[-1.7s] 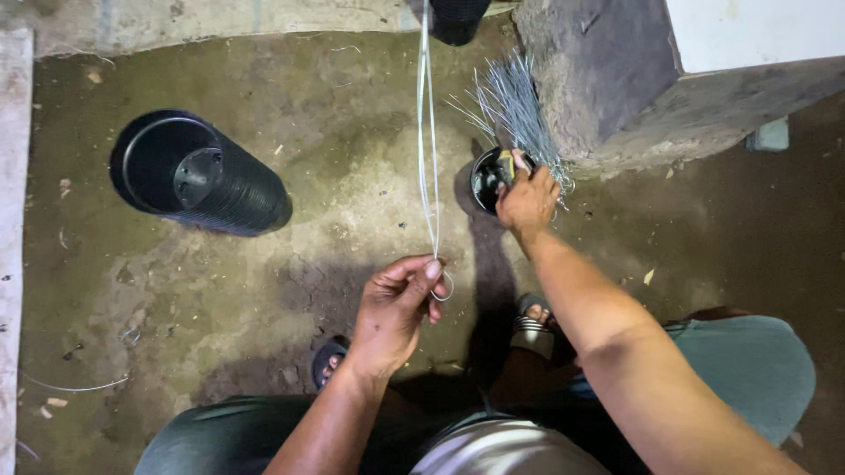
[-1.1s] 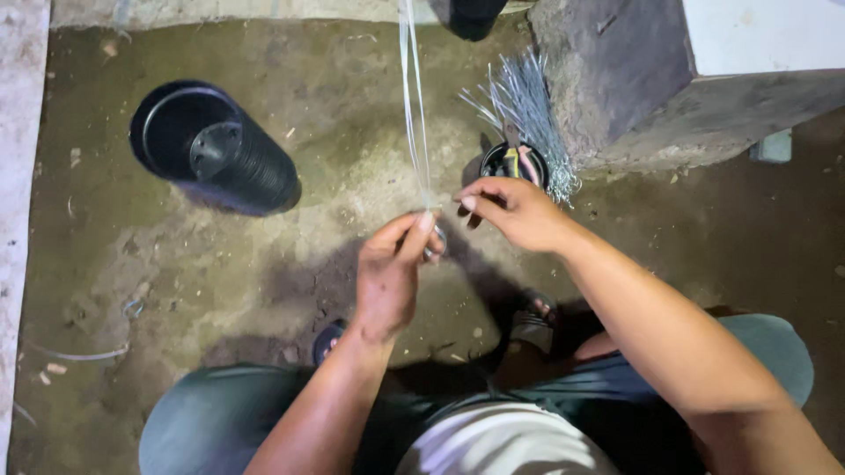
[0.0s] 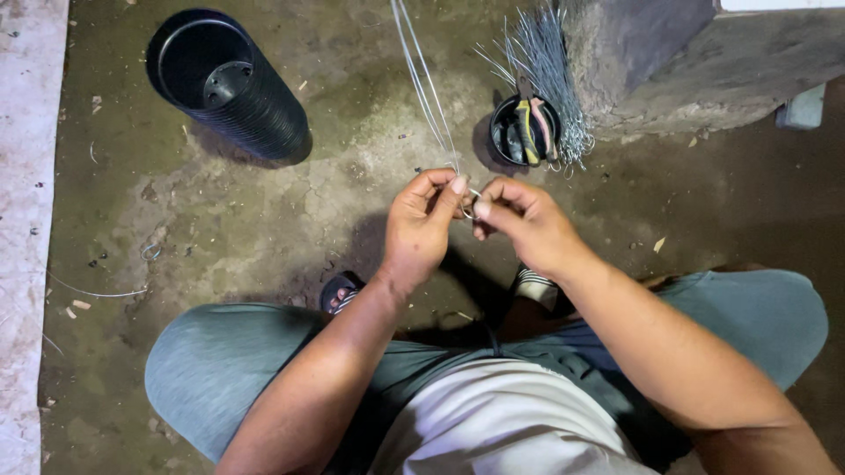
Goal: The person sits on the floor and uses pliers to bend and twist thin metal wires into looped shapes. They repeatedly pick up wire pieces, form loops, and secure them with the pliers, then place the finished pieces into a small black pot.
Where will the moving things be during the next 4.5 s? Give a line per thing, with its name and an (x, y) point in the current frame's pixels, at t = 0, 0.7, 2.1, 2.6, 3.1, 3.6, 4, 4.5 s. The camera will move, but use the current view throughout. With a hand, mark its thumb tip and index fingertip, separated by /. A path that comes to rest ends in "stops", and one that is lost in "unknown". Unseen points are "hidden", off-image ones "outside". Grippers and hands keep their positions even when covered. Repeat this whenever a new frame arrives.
three-strand wire hanger with hook: (433, 112) (382, 138) (472, 168) (487, 188) (484, 194) (440, 230) (408, 242) (479, 196)
left hand: (462, 184)/(466, 182) (387, 144)/(395, 141) (466, 177)/(470, 171) (485, 199)/(488, 195) (477, 205)/(483, 202) (487, 215)/(490, 206) (492, 221)/(493, 213) (476, 202)/(481, 190)
right hand: (480, 208)/(480, 216) (449, 279)/(459, 276) (496, 191)/(486, 170) (494, 185)/(494, 187) (498, 192)/(494, 185) (521, 211)/(517, 184) (507, 219)/(508, 206) (480, 197)/(490, 191)

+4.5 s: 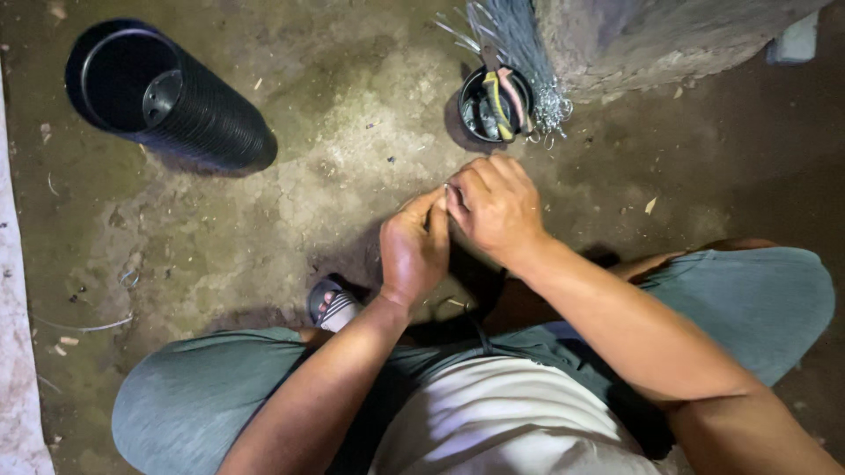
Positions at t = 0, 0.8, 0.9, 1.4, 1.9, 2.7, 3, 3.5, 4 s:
pliers with yellow and pink handles: (502, 96) (492, 91) (489, 90) (517, 57) outside outside stops
three-strand wire hanger with hook: (446, 191) (419, 149) (421, 150) (420, 136) (427, 142) (431, 200) (412, 149) (411, 180) (425, 199)
left hand: (443, 199)/(448, 185) (414, 189)/(418, 181) (413, 184)/(418, 179) (407, 184)/(414, 175) (415, 181)/(420, 170) (432, 200)/(433, 196) (398, 182)/(386, 160) (394, 169)/(394, 149) (411, 181)/(410, 156)
right hand: (448, 192)/(458, 185) (498, 112)/(522, 89) (487, 128)/(516, 94) (513, 93)/(540, 45) outside (472, 192)/(463, 160) (460, 172)/(455, 179) (463, 204)/(455, 209) (453, 200)/(449, 204)

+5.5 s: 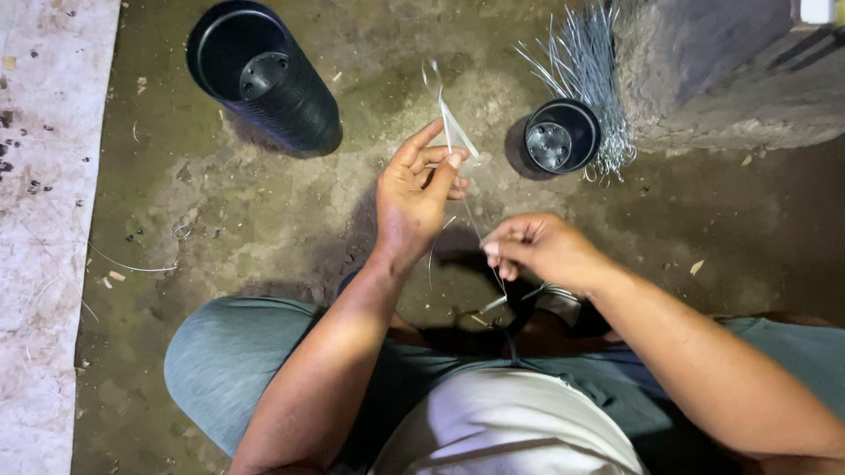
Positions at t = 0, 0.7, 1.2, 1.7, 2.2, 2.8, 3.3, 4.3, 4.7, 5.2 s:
three-strand wire hanger with hook: (459, 185) (484, 147) (442, 151) (437, 181) (436, 181) (503, 179) (477, 197) (495, 195) (471, 159) (468, 145)
left hand: (454, 162)/(445, 128) (469, 186)/(472, 157) (430, 150)/(437, 128) (433, 152)/(440, 128) (437, 153)/(437, 128) (483, 190)/(486, 165) (504, 197)/(502, 182) (496, 200)/(499, 201) (459, 151)/(466, 149) (449, 119)/(452, 109)
right hand: (492, 246)/(486, 250) (517, 225)/(509, 222) (517, 223)/(517, 193) (509, 233)/(501, 218) (517, 230)/(506, 217) (526, 192)/(519, 172) (534, 181)/(527, 177) (531, 185)/(530, 158) (503, 217)/(486, 223) (520, 261)/(511, 260)

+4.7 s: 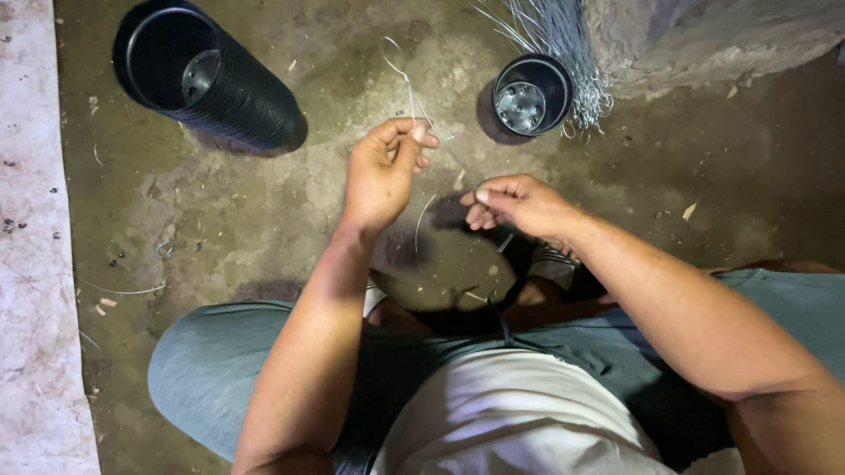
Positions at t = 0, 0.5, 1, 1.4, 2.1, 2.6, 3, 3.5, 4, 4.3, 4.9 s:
three-strand wire hanger with hook: (436, 139) (428, 125) (684, 21) outside outside outside outside outside outside outside outside
small black plastic pot: (531, 95) (531, 95) (531, 95) (530, 91) (442, 138) (440, 138) (438, 138) (419, 147) (410, 134) (411, 132) (414, 127)
short stack of black plastic pots: (529, 99) (529, 99) (529, 99) (530, 94) (442, 142) (440, 141) (438, 142) (419, 150) (413, 142) (411, 142) (429, 154)
left hand: (419, 132)/(428, 129) (402, 101)/(405, 90) (469, 133)/(470, 111) (512, 139)/(511, 132) (451, 190)/(447, 179) (457, 176)/(453, 180) (449, 183)/(447, 181) (446, 180)/(439, 171) (442, 144)/(440, 155) (445, 154)/(439, 163) (433, 149)/(424, 145)
right hand: (479, 193)/(464, 201) (500, 236)/(492, 236) (623, 131)/(614, 119) (612, 131)/(603, 118) (585, 125)/(576, 113) (576, 130)/(567, 119) (574, 128)/(565, 117) (568, 132)/(560, 121) (563, 138)/(555, 129) (556, 141)/(548, 134) (560, 130)/(554, 117)

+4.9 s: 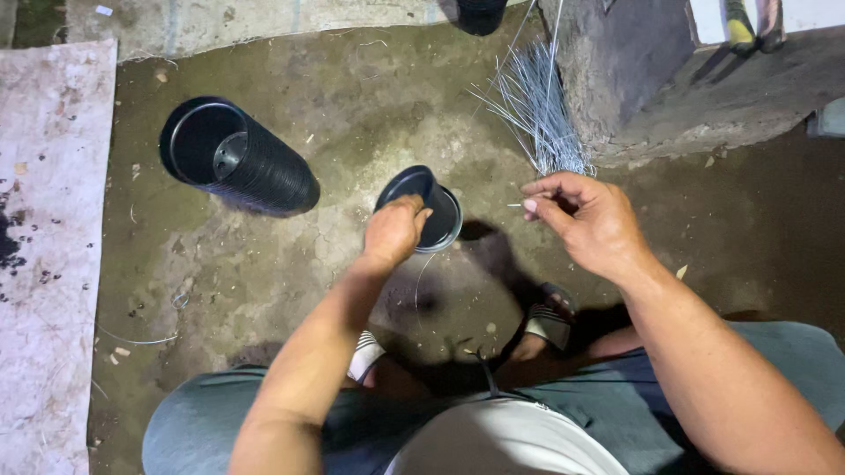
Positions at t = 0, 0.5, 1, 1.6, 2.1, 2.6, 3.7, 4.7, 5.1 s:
three-strand wire hanger with hook: (551, 66) (513, 70) (566, 78) (551, 81) (526, 80) (465, 105) (453, 114) (467, 122) (452, 124)
small black plastic pot: (407, 195) (495, 317) (465, 317) (429, 287) (410, 263) (378, 247) (435, 300) (455, 283) (460, 288)
left hand: (427, 213)/(420, 208) (471, 267)/(482, 266) (449, 279)/(459, 270) (464, 261)/(468, 240) (458, 253)/(459, 238) (455, 262)/(454, 244) (466, 254)/(467, 244) (472, 268)/(471, 245) (482, 280)/(483, 272)
right hand: (532, 204)/(527, 192) (500, 206)/(497, 194) (516, 191)/(515, 174) (506, 199)/(506, 183) (485, 233)/(485, 217) (475, 242)/(473, 222) (477, 258)/(479, 245) (487, 271)/(489, 260) (490, 278)/(489, 267)

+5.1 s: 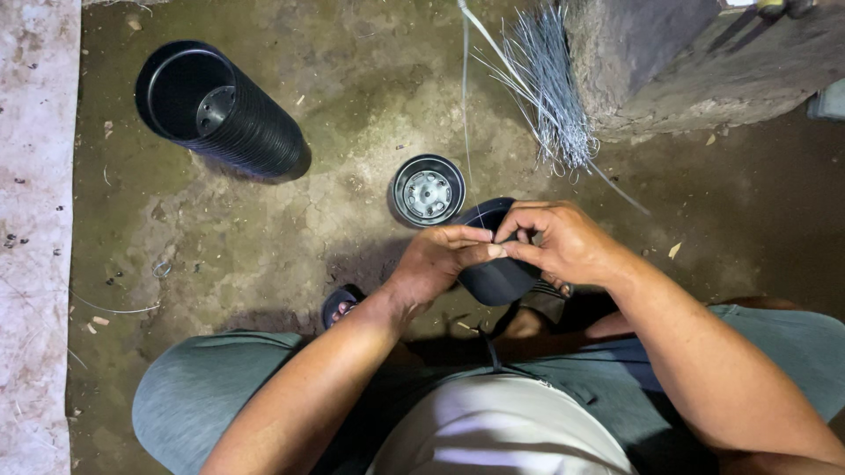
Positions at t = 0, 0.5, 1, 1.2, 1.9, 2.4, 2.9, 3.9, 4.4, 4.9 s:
three-strand wire hanger with hook: (469, 86) (428, 101) (411, 101) (448, 107) (428, 110) (463, 114) (461, 110) (442, 73) (454, 66) (449, 67)
small black plastic pot: (496, 255) (489, 256) (485, 254) (484, 258) (479, 259) (463, 262) (472, 277) (464, 255) (452, 249) (439, 237)
left hand: (495, 253)/(493, 245) (492, 238)/(494, 227) (482, 231)/(478, 227) (482, 229)/(478, 226) (472, 225)/(469, 225) (478, 231)/(476, 229) (476, 226)/(474, 225) (448, 203)/(448, 200) (433, 191)/(433, 186) (415, 179)/(415, 169)
right hand: (503, 251)/(502, 239) (499, 245)/(496, 226) (495, 248)/(489, 231) (493, 249)/(489, 234) (490, 242)/(489, 235) (486, 250)/(495, 245) (488, 265)/(485, 250) (520, 208)/(549, 181) (574, 160)/(554, 169) (555, 179)/(550, 174)

